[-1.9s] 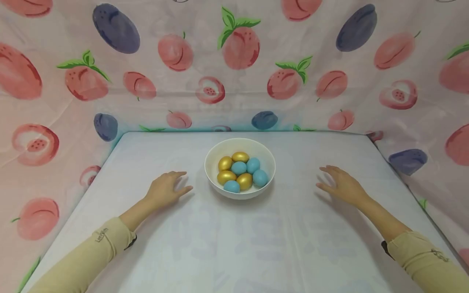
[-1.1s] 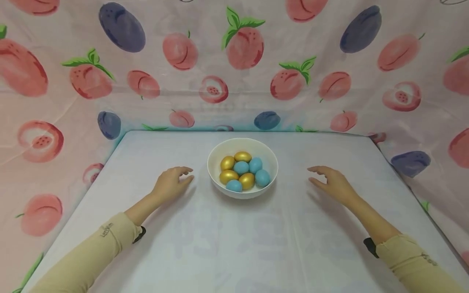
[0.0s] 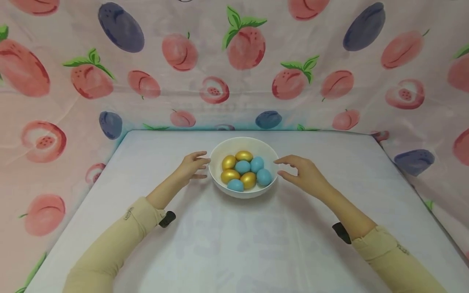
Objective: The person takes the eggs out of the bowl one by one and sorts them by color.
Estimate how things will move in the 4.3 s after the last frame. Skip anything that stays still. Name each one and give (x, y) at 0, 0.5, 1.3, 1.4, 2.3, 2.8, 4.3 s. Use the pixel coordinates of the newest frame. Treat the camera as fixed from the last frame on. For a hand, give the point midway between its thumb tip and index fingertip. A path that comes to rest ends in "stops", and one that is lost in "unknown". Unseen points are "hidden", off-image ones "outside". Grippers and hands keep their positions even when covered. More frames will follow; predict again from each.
right hand: (278, 168) (258, 168) (239, 177) (239, 179) (232, 188) (235, 190) (243, 185)

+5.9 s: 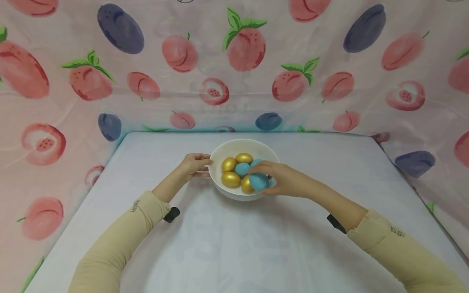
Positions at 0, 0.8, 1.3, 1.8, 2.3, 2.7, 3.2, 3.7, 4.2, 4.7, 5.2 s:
blue egg: (259, 181) (281, 184) (291, 179) (290, 172) (289, 167) (287, 166) (284, 166) (283, 167) (283, 167) (283, 167) (283, 173)
right hand: (256, 184) (277, 186) (289, 181) (288, 172) (288, 168) (285, 166) stops

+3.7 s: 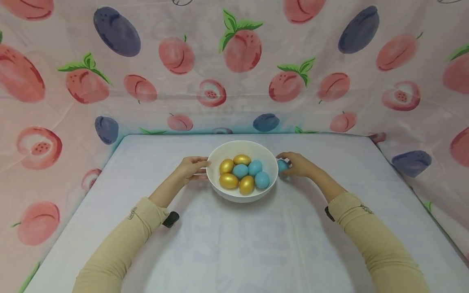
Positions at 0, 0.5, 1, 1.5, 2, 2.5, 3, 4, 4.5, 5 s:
right hand: (279, 166) (278, 166) (278, 166) (280, 164) (279, 159) (275, 156) (260, 158) (244, 161) (239, 166) (236, 168)

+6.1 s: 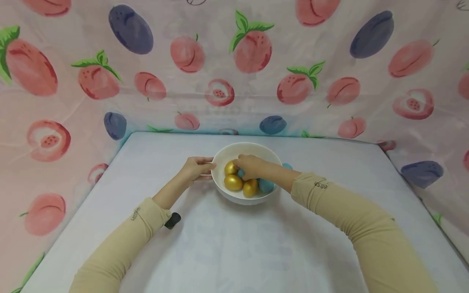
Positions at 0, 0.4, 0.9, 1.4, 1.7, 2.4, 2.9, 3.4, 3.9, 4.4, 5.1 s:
blue egg: (243, 173) (243, 172) (246, 173) (248, 172) (252, 170) (258, 163) (262, 163) (274, 168) (285, 174) (295, 177) (306, 164)
right hand: (242, 174) (242, 174) (245, 175) (247, 175) (250, 173) (254, 165) (257, 165) (269, 170) (280, 175) (290, 177) (302, 163)

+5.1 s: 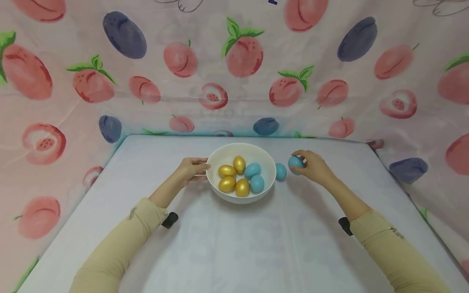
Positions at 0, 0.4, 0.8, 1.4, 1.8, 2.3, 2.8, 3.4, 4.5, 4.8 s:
right hand: (293, 163) (291, 160) (292, 160) (292, 164) (292, 167) (292, 165) (293, 163) (294, 158) (275, 150) (265, 154)

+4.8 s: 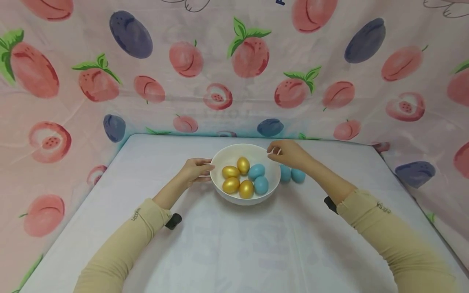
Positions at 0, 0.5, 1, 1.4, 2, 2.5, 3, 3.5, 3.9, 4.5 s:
blue egg: (261, 186) (261, 186) (261, 186) (261, 186) (258, 188) (259, 187) (258, 183) (258, 179) (263, 172) (273, 173)
right hand: (269, 156) (258, 167) (258, 180) (258, 188) (258, 191) (258, 189) (256, 186) (257, 183) (257, 175) (269, 176)

